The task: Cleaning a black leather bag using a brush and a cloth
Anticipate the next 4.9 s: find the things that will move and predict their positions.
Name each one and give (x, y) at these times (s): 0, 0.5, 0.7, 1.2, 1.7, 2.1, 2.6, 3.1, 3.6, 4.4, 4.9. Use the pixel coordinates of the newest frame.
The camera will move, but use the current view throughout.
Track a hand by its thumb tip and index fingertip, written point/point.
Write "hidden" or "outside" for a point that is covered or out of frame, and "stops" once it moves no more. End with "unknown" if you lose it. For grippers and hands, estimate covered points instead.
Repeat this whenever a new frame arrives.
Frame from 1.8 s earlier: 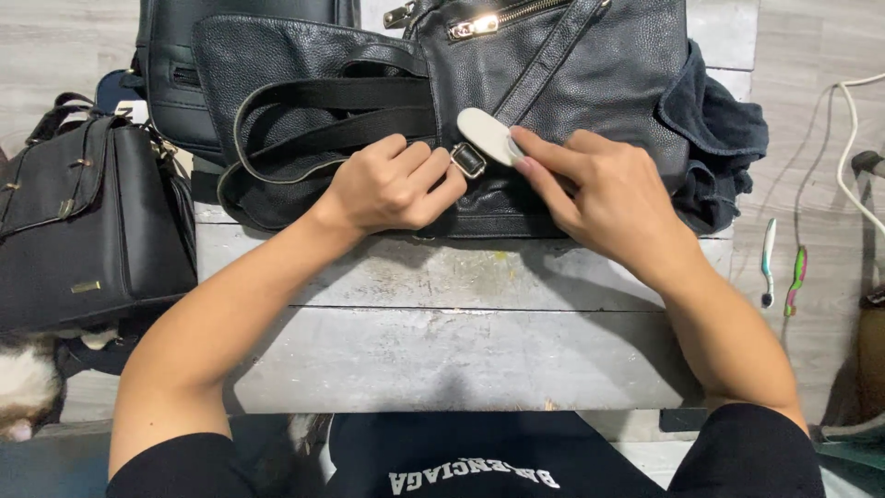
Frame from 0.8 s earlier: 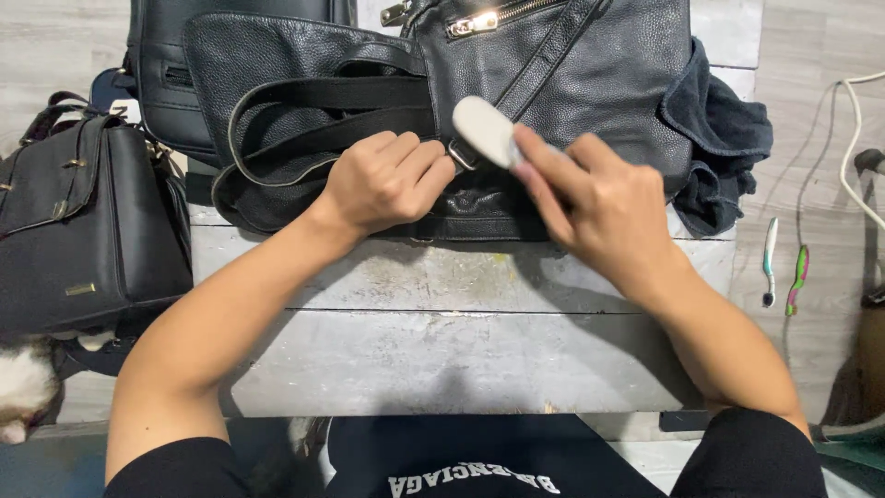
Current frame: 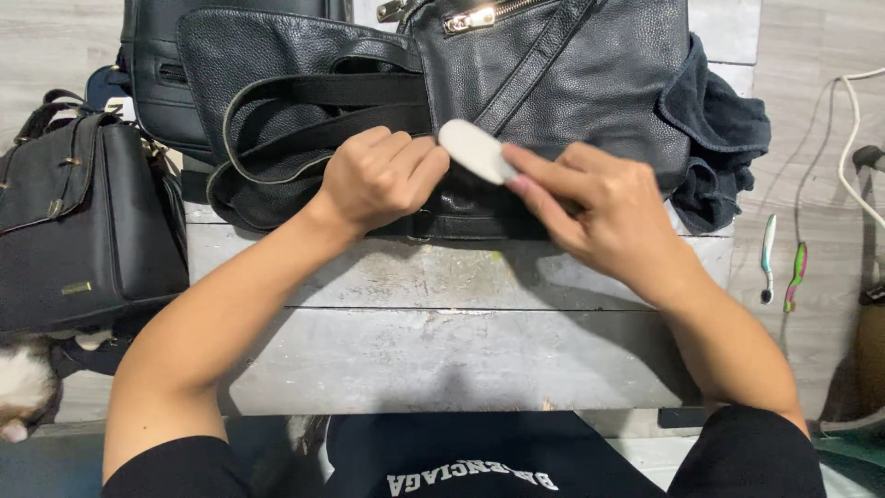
white cleaning brush: (503, 167) (527, 155) (526, 133) (531, 98) (507, 139) (606, 1) (495, 162) outside (494, 162) (514, 126) (525, 106)
left hand: (447, 150)/(423, 174) (453, 149)/(431, 177) (455, 161)/(479, 152) (444, 154)/(452, 151) (439, 153)/(442, 163) (436, 153)/(445, 156) (432, 153)/(412, 181) (422, 154)/(406, 189) (425, 149)/(408, 186) stops
right hand: (523, 181)/(511, 143) (538, 165)/(530, 134) (528, 159)/(524, 125) (558, 105)/(550, 75) (530, 144)/(515, 116) (609, 25)/outside (513, 180)/(501, 144) (607, 3)/(615, 2) (508, 181)/(495, 147) outside/(676, 15) (545, 112)/(539, 83)

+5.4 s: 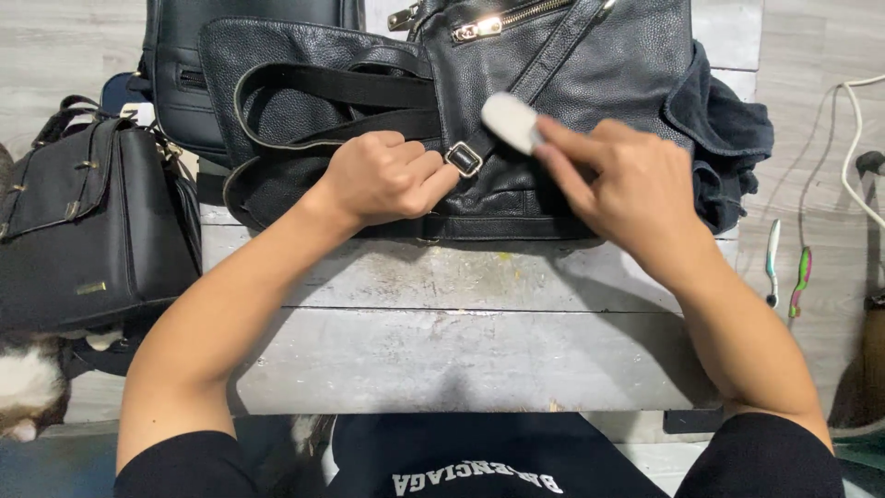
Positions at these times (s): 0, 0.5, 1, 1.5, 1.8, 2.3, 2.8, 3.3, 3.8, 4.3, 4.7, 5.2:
white cleaning brush: (531, 134) (540, 105) (518, 149) (574, 59) (534, 110) (592, 40) outside (574, 48) (519, 143) (567, 64) (595, 30) (545, 77)
left hand: (443, 151)/(423, 186) (443, 153)/(423, 186) (450, 170)/(423, 197) (441, 170)/(414, 205) (440, 166)/(412, 200) (438, 164)/(413, 201) (436, 162)/(412, 199) (434, 161)/(409, 199) (442, 164)/(413, 197) (438, 162)/(414, 198) stops
right hand: (545, 148)/(543, 118) (542, 126)/(545, 97) (542, 157)/(532, 127) (585, 81)/(583, 47) (557, 116)/(547, 83) (588, 76)/(590, 45) (616, 23)/outside (587, 74)/(583, 47) (535, 159)/(524, 129) (571, 92)/(573, 57) (603, 58)/(604, 28) (564, 99)/(559, 68)

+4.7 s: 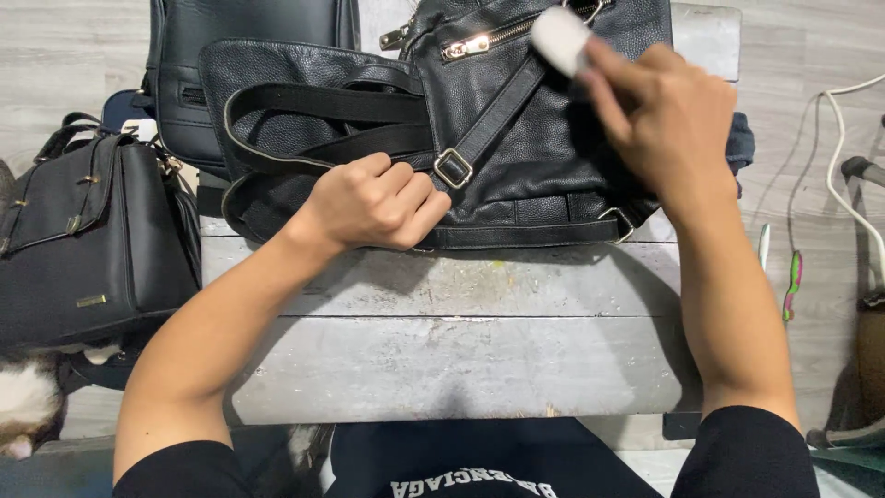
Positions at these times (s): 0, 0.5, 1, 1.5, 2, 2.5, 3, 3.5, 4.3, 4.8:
white cleaning brush: (575, 53) (530, 97) (510, 138) (487, 165) (501, 150) (491, 289) (520, 352) stops
dark navy cloth: (740, 142) (740, 142) (740, 142) (740, 142) (740, 142) (740, 142) (740, 142) (700, 135) (492, 123) (499, 105)
black pebbled leather bag with straps: (456, 116) (455, 116) (452, 113) (455, 111) (454, 107) (460, 114) (462, 114) (457, 113) (446, 113) (438, 117)
left hand: (428, 179)/(408, 213) (428, 173)/(406, 207) (430, 171)/(408, 204) (428, 170)/(407, 198) (427, 161)/(409, 194) (439, 165)/(412, 166) (458, 156)/(419, 139) (473, 164)/(422, 155) (465, 169)/(427, 160) (452, 150)/(439, 177)
right hand: (586, 77)/(586, 49) (551, 115)/(545, 87) (532, 147)/(524, 121) (508, 193)/(493, 154) (524, 172)/(512, 141) (506, 308)/(495, 276) (605, 234)/(608, 196) (685, 153)/(691, 125) (488, 163)/(477, 83) (512, 130)/(524, 104)

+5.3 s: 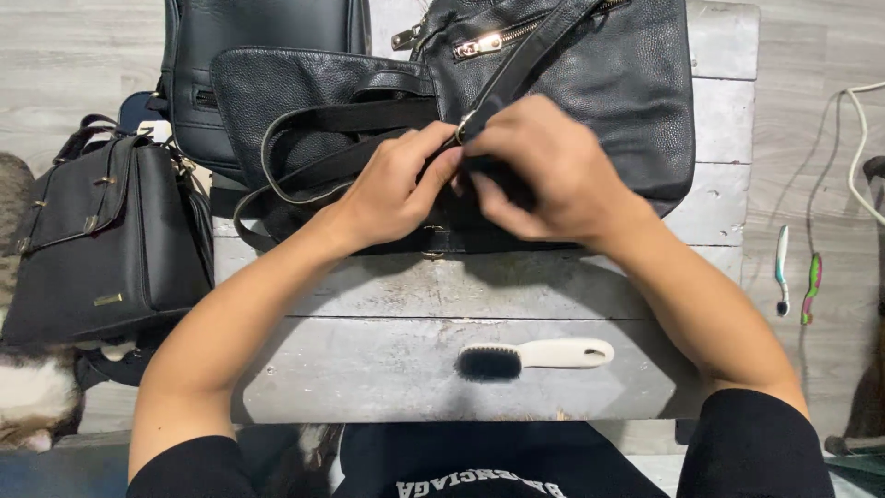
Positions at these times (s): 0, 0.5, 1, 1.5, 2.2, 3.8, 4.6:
dark navy cloth: (498, 173) (509, 150) (502, 152) (535, 147) (534, 120) (607, 56) (527, 130)
left hand: (457, 155)/(464, 153) (463, 166)/(469, 158) (453, 144)/(433, 189) (441, 142)/(435, 189) (446, 144)/(425, 189) (467, 196)/(437, 210) (455, 161)/(428, 197)
right hand: (480, 170)/(482, 137) (482, 150)/(475, 131) (490, 140)/(482, 127) (523, 104)/(511, 96) (523, 101)/(508, 88) (556, 41)/(545, 35) (515, 136)/(496, 130)

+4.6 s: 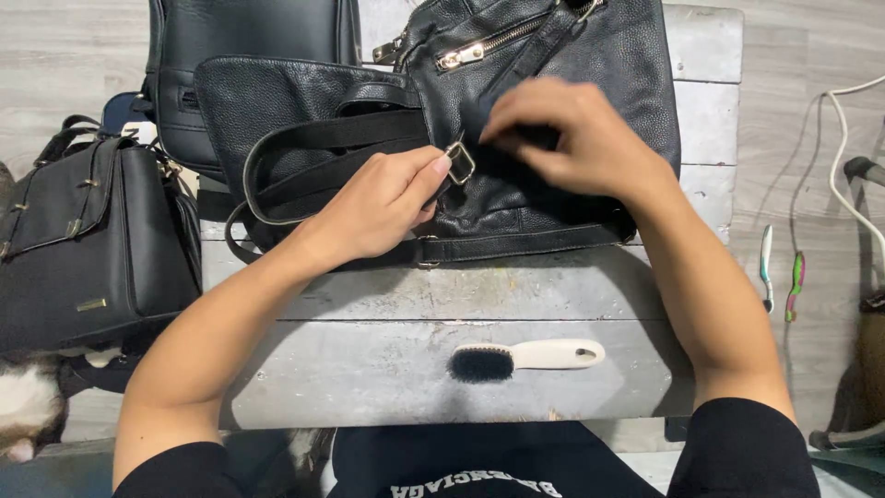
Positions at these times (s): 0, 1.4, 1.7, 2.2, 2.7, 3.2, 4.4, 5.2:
dark navy cloth: (519, 131) (475, 151) (534, 165) (667, 101) (706, 94) (740, 164) (711, 58) (711, 58)
left hand: (446, 163)/(420, 199) (454, 176)/(439, 204) (443, 164)/(432, 195) (448, 188)/(461, 196) (451, 190)/(440, 162) (449, 165)/(424, 144) (458, 205)/(437, 199) (421, 187)/(380, 126)
right hand: (506, 137)/(487, 131) (493, 180)/(485, 184) (563, 149)/(543, 151) (676, 47)/(676, 49) (701, 64)/(695, 39) (753, 111)/(749, 94) (539, 181)/(537, 147) (553, 188)/(548, 143)

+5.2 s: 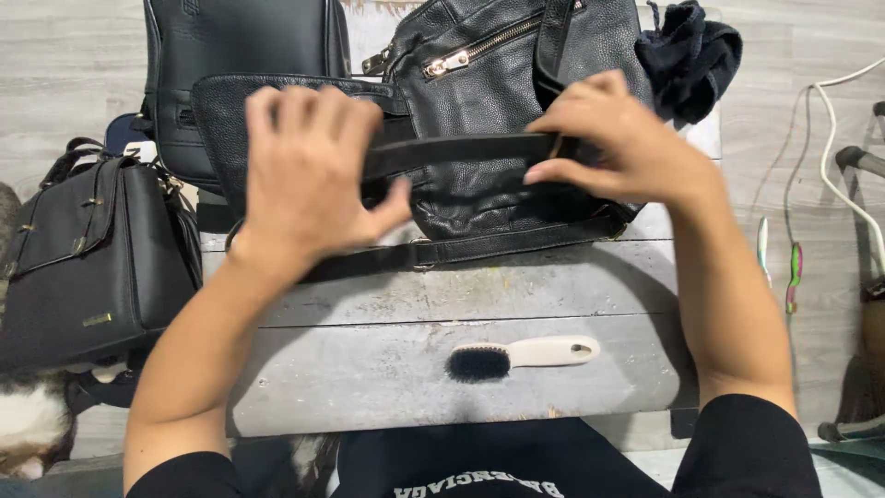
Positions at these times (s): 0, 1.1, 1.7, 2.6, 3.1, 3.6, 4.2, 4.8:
white cleaning brush: (521, 356) (521, 356) (506, 359) (506, 137) (589, 118) (597, 69) (512, 99) (464, 113)
black pebbled leather bag with straps: (442, 122) (440, 128) (435, 130) (429, 133) (438, 132) (443, 125) (437, 136) (436, 139)
left hand: (406, 190)/(364, 133) (388, 124)/(375, 132) (389, 123)/(381, 146) (439, 170)/(438, 130) (442, 146)/(430, 109) (481, 192)/(464, 125) (564, 207)/(528, 130) (572, 215)/(548, 143)
right hand: (535, 187)/(529, 144) (599, 116)/(603, 101) (520, 375)/(528, 335) (472, 200)/(477, 144) (599, 142)/(614, 131) (586, 102)/(616, 91) (510, 139)/(538, 103) (471, 134)/(476, 101)

